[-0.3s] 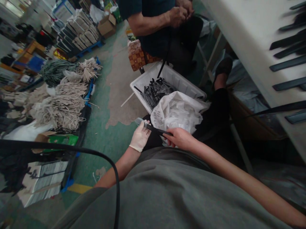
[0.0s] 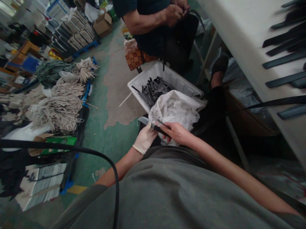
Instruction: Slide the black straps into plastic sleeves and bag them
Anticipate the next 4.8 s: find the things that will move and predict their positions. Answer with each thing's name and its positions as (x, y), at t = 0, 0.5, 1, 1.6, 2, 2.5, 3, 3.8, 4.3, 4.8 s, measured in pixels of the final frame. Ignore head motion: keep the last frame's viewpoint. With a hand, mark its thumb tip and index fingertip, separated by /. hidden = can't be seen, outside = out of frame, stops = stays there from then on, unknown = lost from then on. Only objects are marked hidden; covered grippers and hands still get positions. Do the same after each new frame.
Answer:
black strap: (160, 130) (163, 133) (170, 146) (171, 149) (170, 130) (190, 104) (170, 70) hidden hidden hidden
clear plastic sleeve: (144, 121) (148, 122) (158, 138) (176, 133) (170, 136) (170, 127) (164, 68) hidden hidden hidden
black strap: hidden hidden (195, 130) (208, 90) (210, 87) (213, 83) (216, 80) (300, 97) (189, 120) (188, 113)
clear plastic sleeve: hidden hidden hidden hidden hidden hidden hidden (149, 126) (153, 140) (168, 142)
left hand: (151, 123)/(154, 124) (155, 126)/(159, 127) (137, 119)/(143, 118) (167, 131)/(168, 135) (173, 115)/(175, 111) (164, 104)/(168, 110) (148, 65)/(150, 69) (161, 111)/(161, 112) (168, 128)/(167, 113) (175, 130)/(171, 117)
right hand: (159, 127)/(158, 131) (167, 135)/(156, 131) (179, 138)/(179, 145) (196, 90)/(184, 96) unknown

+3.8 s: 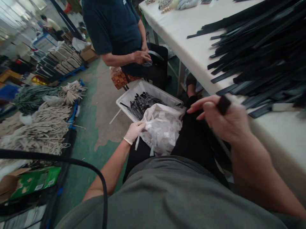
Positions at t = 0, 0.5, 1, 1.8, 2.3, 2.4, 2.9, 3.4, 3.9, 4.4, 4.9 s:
black strap: (223, 105) (170, 129) (168, 123) (167, 125) (172, 126) (172, 126) (168, 133) (168, 137) (171, 137) (172, 136) (170, 141)
clear plastic sleeve: (138, 140) (142, 153) (155, 153) (155, 145) (161, 150) (163, 150) (165, 145) (161, 138) (155, 127) (155, 130) (159, 134)
left hand: (147, 124)/(148, 125) (154, 139)/(152, 126) (159, 140)/(156, 129) (163, 134)/(163, 139) (166, 145)/(165, 143) (167, 147)/(165, 145) (166, 141)/(164, 141) (165, 137)/(163, 139) (162, 133)/(161, 135) (167, 135)/(168, 136) (160, 127)/(157, 130)
right hand: (192, 109)/(184, 114) (162, 134)/(160, 137) (158, 127)/(159, 129) (161, 131)/(163, 135) (167, 130)/(169, 137) (167, 129)/(168, 136) (166, 136)/(168, 138) (162, 138)/(167, 141) (168, 139)/(168, 143) (168, 138)/(171, 143) (163, 145)/(166, 155)

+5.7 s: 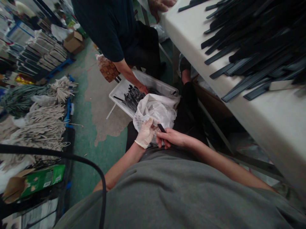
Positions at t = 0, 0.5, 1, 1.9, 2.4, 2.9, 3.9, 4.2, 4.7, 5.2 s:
black strap: (162, 129) (160, 130) (161, 115) (133, 138) (135, 137) (142, 138) (151, 132) (148, 131) (147, 129) (154, 147)
clear plastic sleeve: (154, 127) (153, 129) (111, 112) (99, 119) (108, 132) (125, 135) (129, 130) (132, 129) (131, 129) (140, 143)
left hand: (152, 116)/(152, 122) (153, 121)/(152, 123) (72, 108)/(81, 110) (121, 134)/(125, 133) (126, 132)/(129, 133) (134, 132)/(137, 134) (130, 128)/(133, 127) (144, 128)/(148, 129) (143, 131)/(147, 130) (114, 126)/(116, 123)
right hand: (154, 133)/(158, 144) (158, 137)/(158, 141) (210, 115)/(197, 110) (141, 141)/(145, 148) (138, 139)/(144, 145) (146, 138)/(151, 144) (165, 132)/(160, 130) (151, 130)/(148, 131) (146, 131)/(144, 133) (165, 127)/(166, 134)

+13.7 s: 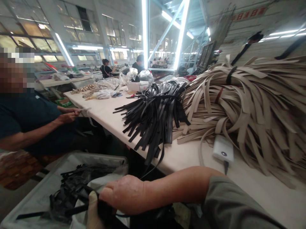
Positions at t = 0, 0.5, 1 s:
bunch of black straps: (106, 211) (94, 221) hidden
right hand: (109, 207)/(104, 202) outside/(121, 203) (149, 148)/(142, 148)

